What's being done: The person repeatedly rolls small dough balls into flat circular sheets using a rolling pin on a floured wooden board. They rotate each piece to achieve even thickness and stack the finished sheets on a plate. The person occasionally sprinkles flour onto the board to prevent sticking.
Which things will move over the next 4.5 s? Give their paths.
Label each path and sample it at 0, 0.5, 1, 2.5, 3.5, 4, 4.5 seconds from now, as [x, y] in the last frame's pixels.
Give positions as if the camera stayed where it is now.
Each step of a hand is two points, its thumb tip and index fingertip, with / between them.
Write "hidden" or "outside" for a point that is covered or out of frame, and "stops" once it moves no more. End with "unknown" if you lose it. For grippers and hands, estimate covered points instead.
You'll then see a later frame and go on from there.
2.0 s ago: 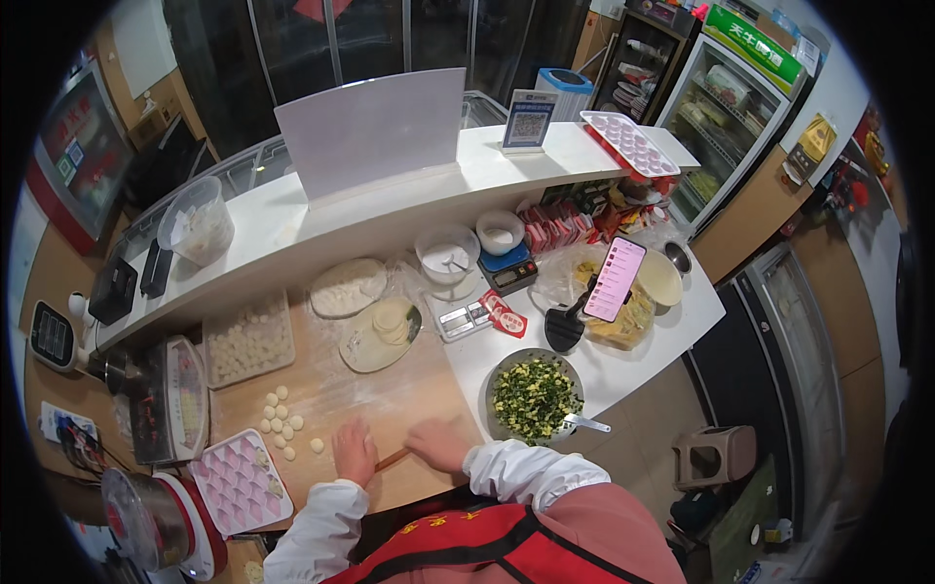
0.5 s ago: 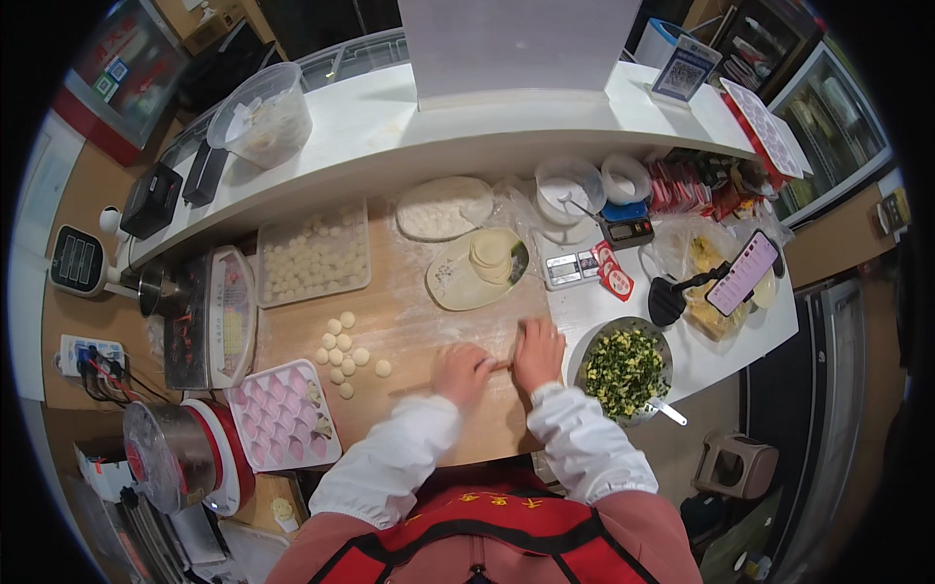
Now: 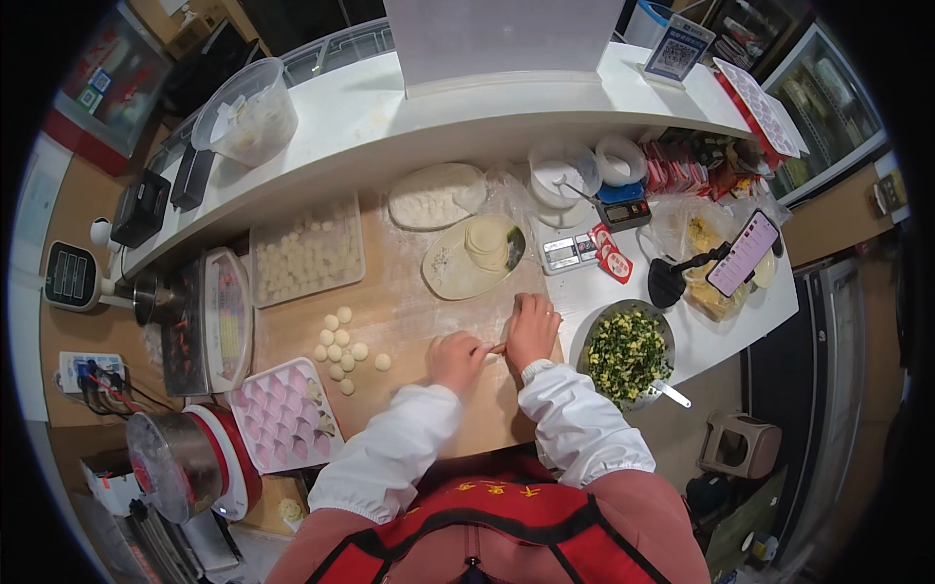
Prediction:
wooden rolling pin: [494, 349] [489, 373] [488, 381] [484, 388] [488, 388] [483, 382] [480, 366]
piece of dough: [486, 355] [481, 371] [483, 380] [457, 386] [475, 379] [469, 376] [458, 372]
left hand: [488, 361]/[476, 368] [482, 366]/[471, 370] [484, 371]/[476, 369] [457, 376]/[450, 374] [468, 375]/[465, 372] [458, 367]/[452, 365] [449, 367]/[443, 364]
right hand: [519, 334]/[520, 318] [515, 341]/[515, 325] [511, 349]/[512, 329] [500, 354]/[496, 337] [497, 395]/[500, 380] [509, 351]/[510, 339] [516, 332]/[514, 318]

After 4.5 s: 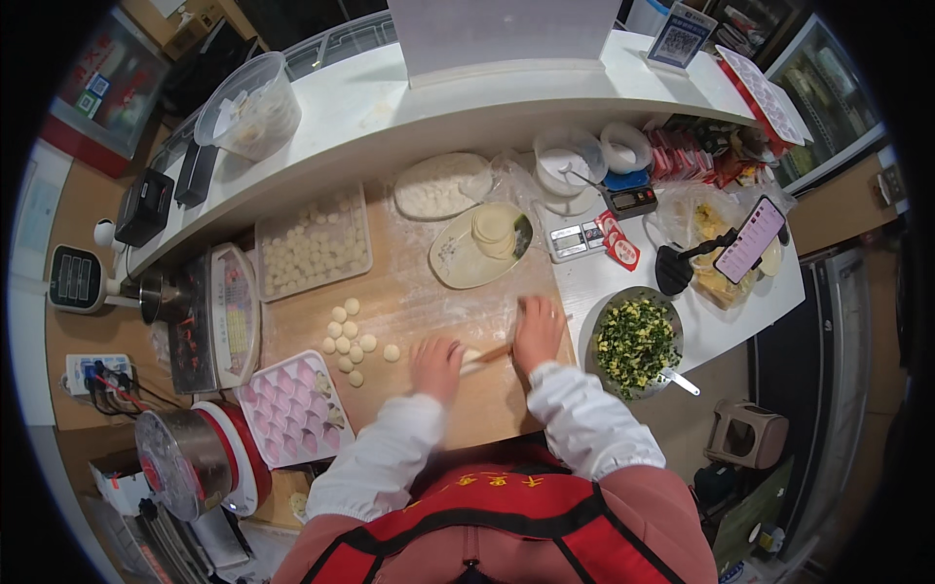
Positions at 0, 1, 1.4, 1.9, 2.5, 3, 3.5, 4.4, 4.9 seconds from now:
wooden rolling pin: [489, 355] [485, 357] [502, 377] [488, 377] [497, 373] [489, 369] [490, 341] [489, 368] [495, 352]
piece of dough: [467, 361] [473, 361] [487, 317] [494, 225] stops
piece of dough: [392, 352] [392, 352] [392, 352] hidden hidden [468, 306] [477, 328] [493, 366] [489, 354]
left hand: [458, 356]/[452, 353] [464, 359]/[461, 355] [473, 323]/[473, 312] [419, 366]/[411, 356] [447, 328]/[428, 298] [473, 325]/[464, 311] [496, 340]/[483, 341] [493, 350]/[484, 353] [493, 357]/[484, 355]
right hand: [525, 320]/[523, 306] [492, 347]/[501, 333] [510, 385]/[513, 369] [505, 381]/[509, 366] [507, 381]/[510, 367] [509, 376]/[511, 362] [525, 314]/[526, 301] [522, 332]/[517, 316] [523, 325]/[523, 308]

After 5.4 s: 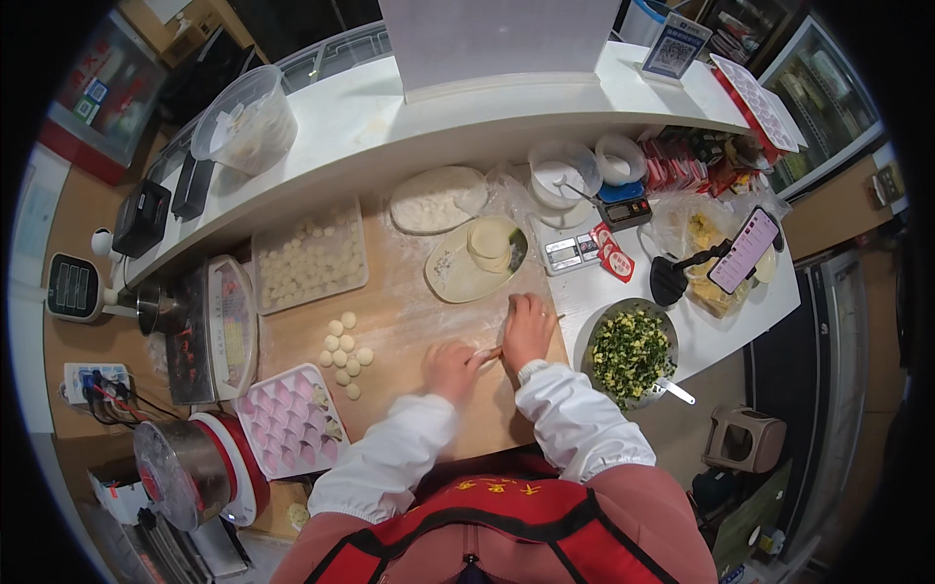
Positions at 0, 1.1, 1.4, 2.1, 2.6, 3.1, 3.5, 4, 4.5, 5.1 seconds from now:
wooden rolling pin: [488, 355] [482, 359] [485, 361] [484, 373] [482, 368] [485, 382] [482, 376] [481, 377] [468, 367] [477, 395]
piece of dough: [481, 355] [475, 357] [463, 367] [446, 369] [479, 374] [466, 378] [461, 375] [453, 378] [464, 374] [444, 386]
left hand: [482, 365]/[472, 368] [466, 371]/[458, 371] [458, 364]/[449, 366] [444, 360]/[438, 360] [467, 366]/[462, 365] [457, 368]/[451, 367] [452, 372]/[447, 368] [445, 370]/[441, 366] [454, 366]/[449, 365] [433, 373]/[427, 374]
right hand: [514, 329]/[514, 312] [508, 337]/[507, 319] [507, 332]/[505, 315] [501, 373]/[507, 358] [506, 345]/[509, 334] [517, 349]/[517, 336] [520, 340]/[520, 323] [510, 364]/[513, 352] [494, 374]/[503, 353] [513, 376]/[517, 364]

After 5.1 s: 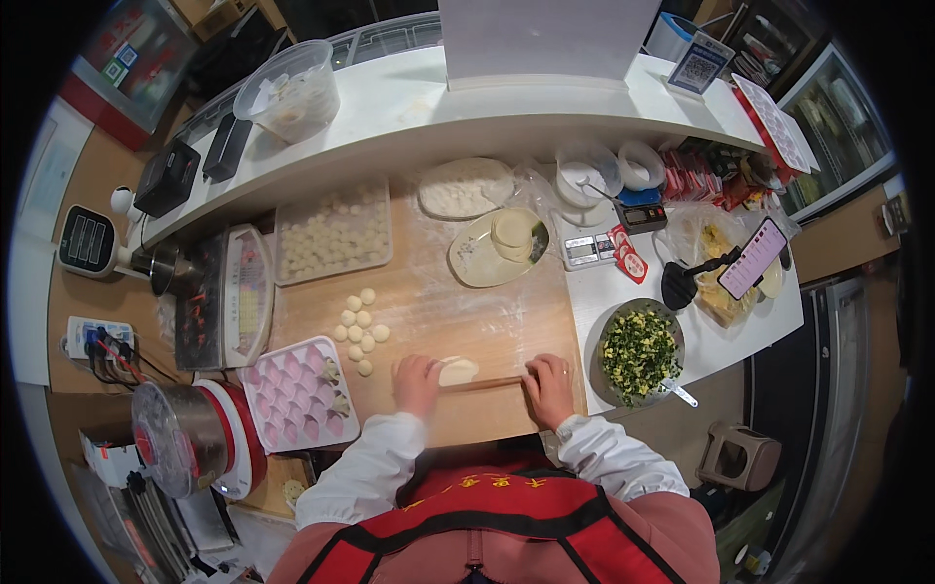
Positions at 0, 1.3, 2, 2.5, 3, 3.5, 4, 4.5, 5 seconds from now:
wooden rolling pin: [486, 383] [488, 376] [498, 357] [498, 361] [485, 371] [484, 380] stops
piece of dough: [456, 371] [515, 228] stops
piece of dough: [380, 333] [380, 333] [380, 333] [380, 333] [380, 333] [380, 333] [388, 348] [396, 364] [404, 378]
left hand: [445, 357]/[439, 358] [474, 299]/[470, 289] [457, 258]/[451, 254] [459, 205]/[456, 199] [441, 304]/[444, 303] [447, 380]/[451, 364] [423, 366]/[418, 358] [444, 342]/[420, 308] [406, 383]/[399, 366]
right hand: [524, 366]/[529, 354] [509, 381]/[512, 365] [522, 363]/[522, 349] [519, 370]/[520, 353] [519, 372]/[521, 358] [519, 379]/[519, 366] stops

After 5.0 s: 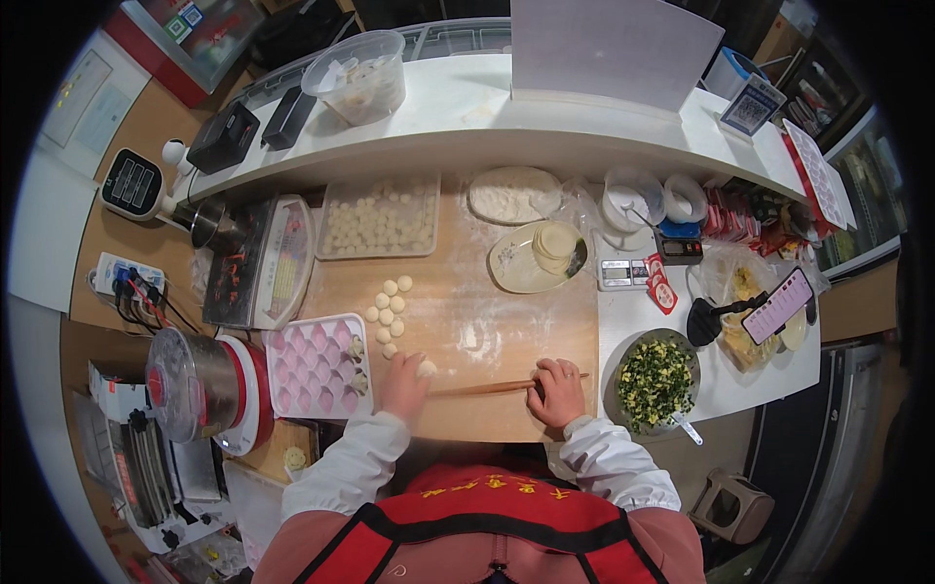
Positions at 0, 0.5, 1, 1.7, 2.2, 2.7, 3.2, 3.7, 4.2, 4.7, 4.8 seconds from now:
wooden rolling pin: [504, 385] [507, 375] [509, 367] [519, 385] [520, 360] [516, 366] [518, 390] [519, 379] [514, 357] [519, 353] [517, 371]
piece of dough: [425, 368] [509, 364] [511, 372] [514, 382] [519, 357] [511, 369] [504, 381] [504, 373] [500, 364] [487, 360] [484, 363]
left hand: [426, 373]/[422, 356] [514, 363]/[509, 356] [517, 366]/[509, 363] [515, 369]/[508, 369] [513, 368]/[506, 367] [504, 371]/[492, 376] [500, 374]/[493, 378] [496, 370]/[492, 367] [492, 365]/[483, 362] [480, 353]/[475, 350] [476, 354]/[473, 352]
right hand: [533, 391]/[536, 377] [540, 364]/[548, 355] [550, 349]/[553, 339] [546, 353]/[549, 339] [548, 348]/[552, 333] [548, 350]/[550, 335] [542, 356]/[544, 340] [536, 352]/[537, 336] [537, 342]/[540, 326] [541, 328]/[549, 318] [531, 364]/[540, 352]

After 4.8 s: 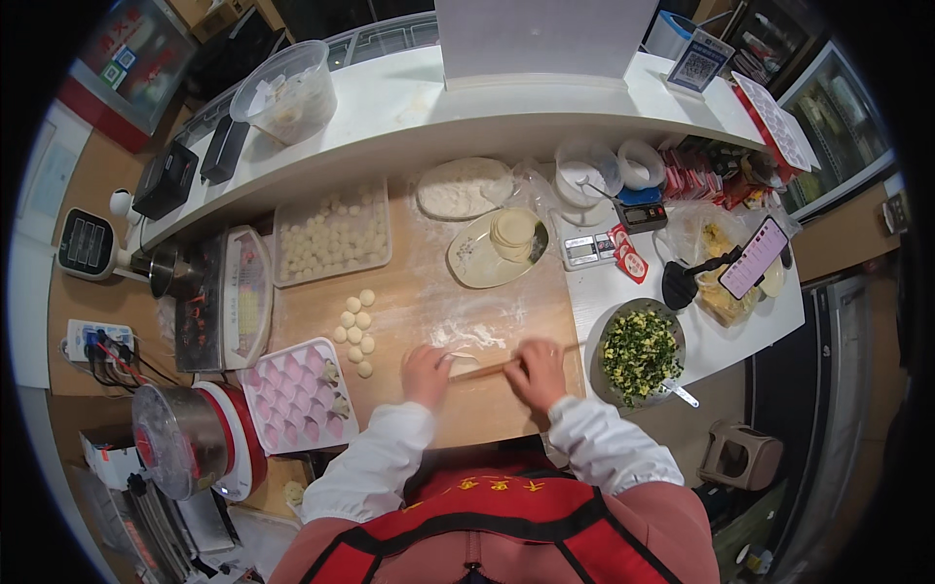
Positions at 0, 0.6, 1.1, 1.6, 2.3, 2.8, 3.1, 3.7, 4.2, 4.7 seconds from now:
wooden rolling pin: [497, 366] [499, 384] [502, 393] [499, 383] [488, 362] [490, 376] [493, 381] [488, 382] [494, 382] [485, 380]
piece of dough: [462, 364] [482, 377] [473, 381] [464, 379] [484, 372] [473, 381] [481, 301] [479, 255] stops
piece of dough: [364, 368] [364, 368] [364, 368] [364, 368] [364, 368] [364, 368] [364, 368] hidden hidden [403, 368]
left hand: [453, 356]/[449, 354] [474, 368]/[469, 366] [462, 365]/[457, 365] [452, 368]/[446, 367] [473, 365]/[471, 360] [469, 375]/[467, 370] [464, 318]/[457, 305] [409, 373]/[408, 365] [451, 341]/[430, 306] [405, 372]/[400, 357]
right hand: [510, 356]/[516, 343] [522, 371]/[525, 360] [532, 358]/[530, 347] [536, 348]/[534, 335] [500, 354]/[508, 341] [514, 370]/[521, 355] [516, 388]/[522, 373] stops

